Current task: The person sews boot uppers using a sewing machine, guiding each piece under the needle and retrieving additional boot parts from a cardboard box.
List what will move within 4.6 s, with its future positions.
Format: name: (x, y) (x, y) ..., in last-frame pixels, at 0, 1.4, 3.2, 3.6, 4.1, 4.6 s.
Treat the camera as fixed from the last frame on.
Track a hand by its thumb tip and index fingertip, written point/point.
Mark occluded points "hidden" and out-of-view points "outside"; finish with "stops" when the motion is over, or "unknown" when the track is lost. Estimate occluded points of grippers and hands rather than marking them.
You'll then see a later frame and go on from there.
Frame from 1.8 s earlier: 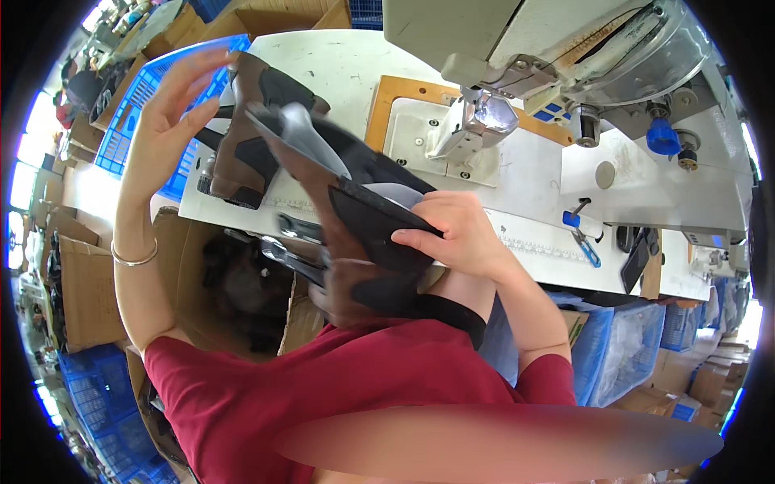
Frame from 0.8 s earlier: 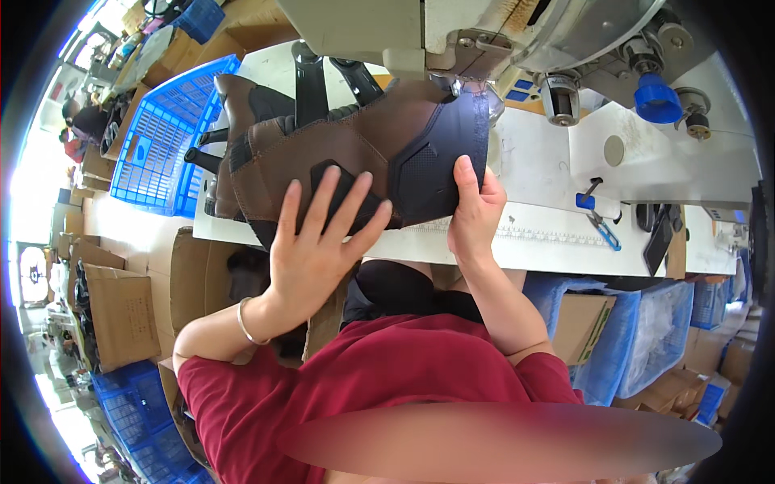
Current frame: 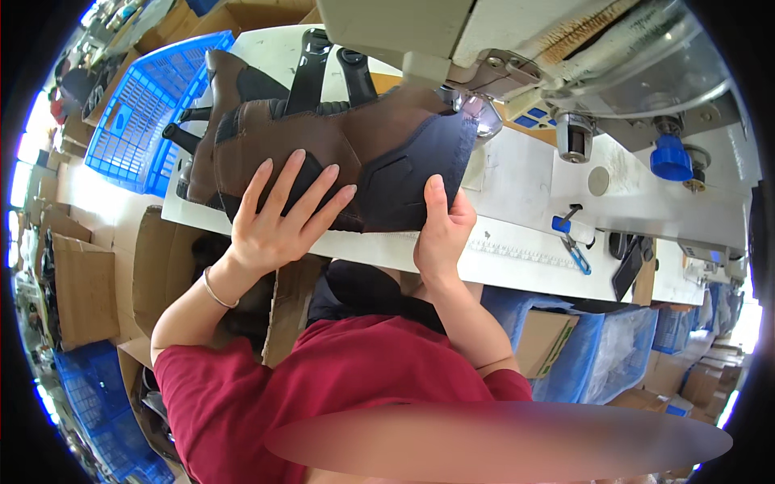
brown and black boot upper: (339, 163) (340, 131) hidden (96, 391) (148, 395) (153, 403)
brown and black boot upper: (232, 87) (232, 87) (232, 87) (232, 87) (232, 87) (201, 166)
left hand: (320, 203)/(345, 180) (324, 169)/(358, 153) unknown
right hand: (434, 175)/(422, 190) (439, 181)/(435, 186) (325, 477)/(326, 466) (240, 483)/outside (217, 470)/outside (307, 323)/(305, 335)

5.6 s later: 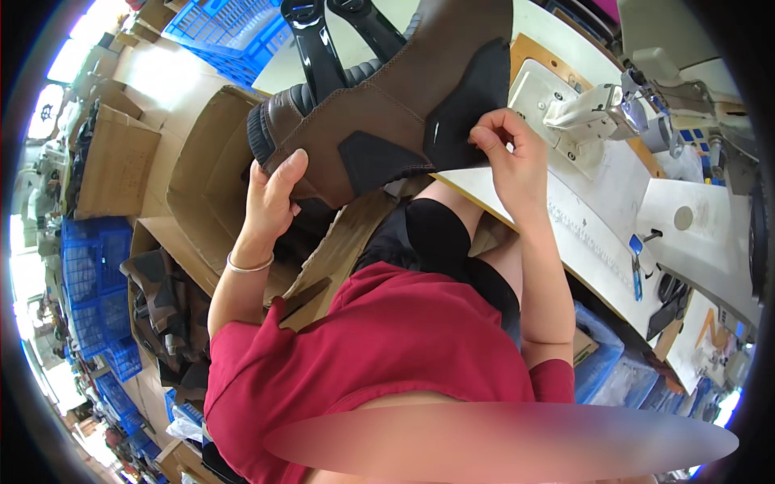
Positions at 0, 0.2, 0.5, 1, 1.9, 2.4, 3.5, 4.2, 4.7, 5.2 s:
brown and black boot upper: (400, 115) (410, 120) (421, 120) (428, 123) (426, 122) (425, 127) stops
left hand: (296, 148)/(307, 134) (306, 150)/(321, 133) (312, 150)/(333, 134) (323, 145)/(345, 133) (342, 142)/(362, 137) (345, 145)/(363, 140) (346, 149)/(360, 141) (336, 153)/(353, 144) (326, 153)/(343, 141) (320, 152)/(344, 141)
right hand: (475, 131)/(480, 133) (485, 147)/(490, 152) (495, 151)/(499, 156) (508, 149)/(508, 160) (572, 138)/(557, 141) (586, 158)/(570, 160) (575, 195)/(564, 196) (575, 200)/(564, 196) (573, 202)/(562, 201) (572, 201)/(561, 205)

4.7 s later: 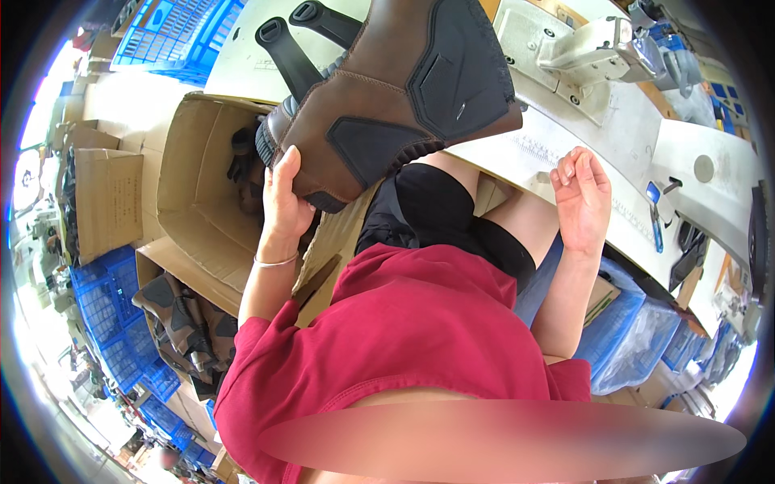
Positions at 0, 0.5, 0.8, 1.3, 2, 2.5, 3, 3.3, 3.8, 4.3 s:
brown and black boot upper: (387, 99) (391, 98) (390, 98) (375, 68) (425, 133) (486, 164) (534, 125) (529, 118) (532, 124) (518, 128)
left hand: (288, 149)/(307, 128) (282, 149)/(308, 127) (279, 150)/(305, 127) (317, 186)/(314, 158) (320, 212)/(329, 180) (545, 135)/(512, 130) (598, 39)/(578, 49) (603, 25)/(592, 10) (603, 24)/(587, 16) (608, 32)/(589, 25)
right hand: (584, 157)/(571, 156) (583, 156)/(571, 161) (582, 156)/(569, 160) (630, 156)/(634, 143) (511, 89)/(527, 77) (581, 142)/(595, 135) (643, 71)/(657, 85) (632, 77)/(639, 64) (633, 71)/(640, 66) (618, 86)/(621, 71)

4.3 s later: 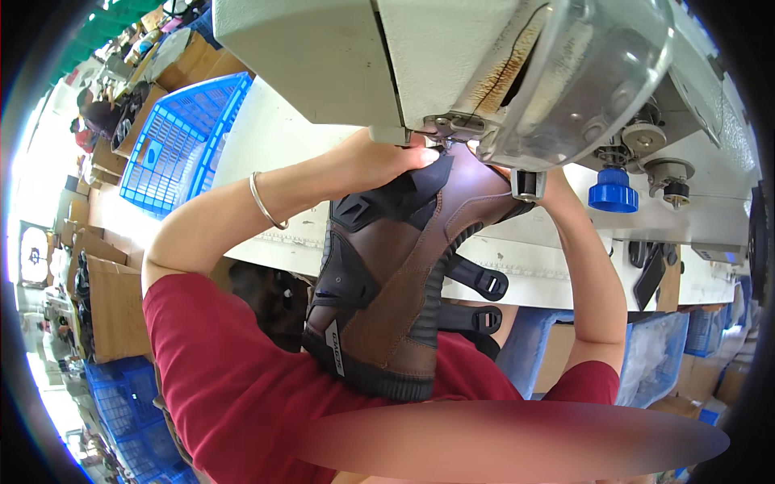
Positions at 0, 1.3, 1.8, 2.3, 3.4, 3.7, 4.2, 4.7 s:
brown and black boot upper: (394, 260) (410, 258) (423, 258) (433, 259) (409, 249) (410, 242) (426, 239) (449, 238)
left hand: (430, 156)/(415, 159) (430, 153)/(429, 136) (428, 150)/(426, 126) (431, 167)/(441, 177) (430, 159)/(436, 134) (426, 138)/(436, 105) (427, 143)/(436, 123) (432, 142)/(439, 138)
right hand: (492, 173)/(493, 156) (512, 142)/(510, 130) (512, 155)/(518, 139) (457, 336)/(481, 293) (444, 317)/(449, 277) (437, 310)/(448, 262) (457, 302)/(471, 249) (500, 287)/(506, 244)

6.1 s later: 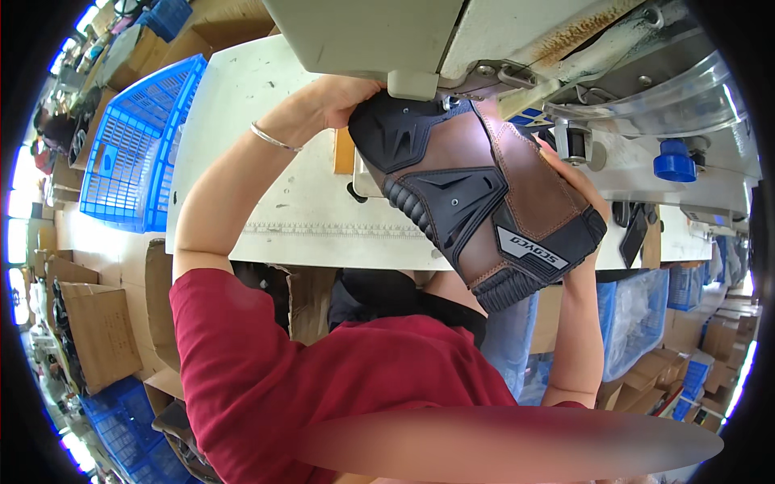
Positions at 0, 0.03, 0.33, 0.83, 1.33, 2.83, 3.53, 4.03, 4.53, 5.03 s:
brown and black boot upper: (475, 184) (475, 183) (483, 176) (484, 173) (485, 174) (484, 154) (480, 149) (460, 140) (452, 140) (425, 142)
left hand: (415, 79)/(422, 81) (415, 78)/(421, 80) (411, 73)/(418, 81) (407, 75)/(420, 83) (409, 80)/(425, 84) (391, 98)/(416, 99) (391, 102)/(420, 101) (360, 94)/(363, 92) (414, 99)/(400, 73) (368, 108)/(398, 90)
right hand: (540, 190)/(544, 154) (541, 189)/(546, 152) (557, 170)/(555, 134) (564, 156)/(555, 124) (491, 258)/(501, 240) (588, 178)/(580, 153) (598, 139)/(593, 122) (575, 53)/(572, 49) (524, 56)/(524, 53) (450, 196)/(436, 181)

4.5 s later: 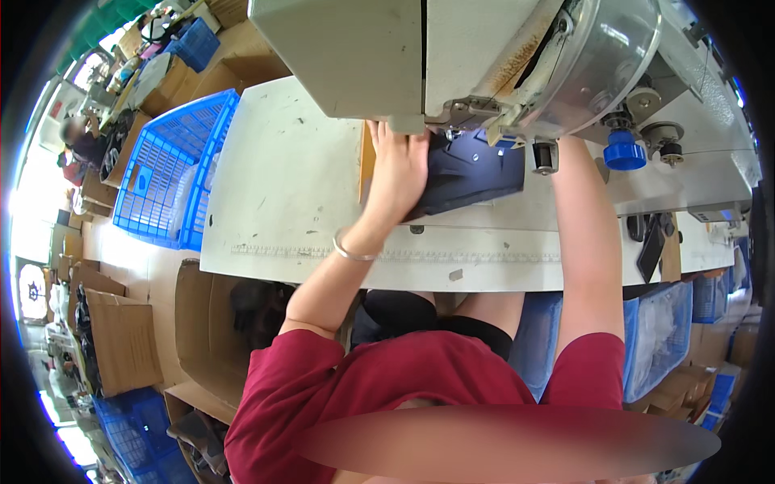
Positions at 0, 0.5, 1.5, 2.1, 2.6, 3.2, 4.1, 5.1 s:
brown and black boot upper: (466, 169) (436, 171) (413, 169) (410, 174) (410, 169) (428, 165) (440, 166) (443, 157)
left hand: (426, 133)/(413, 110) (386, 143)/(410, 126) (385, 170)/(418, 153) (411, 193)/(431, 172) (403, 179)/(425, 164) (377, 152)/(420, 144) (422, 238)/(450, 218) (425, 208)/(450, 182)
right hand: (530, 82)/(530, 80) (460, 219)/(449, 207) (486, 176)/(479, 190) (512, 179)/(501, 183) (509, 181)/(497, 185) (484, 200)/(474, 208) (510, 173)/(488, 143) (505, 157)/(513, 143)

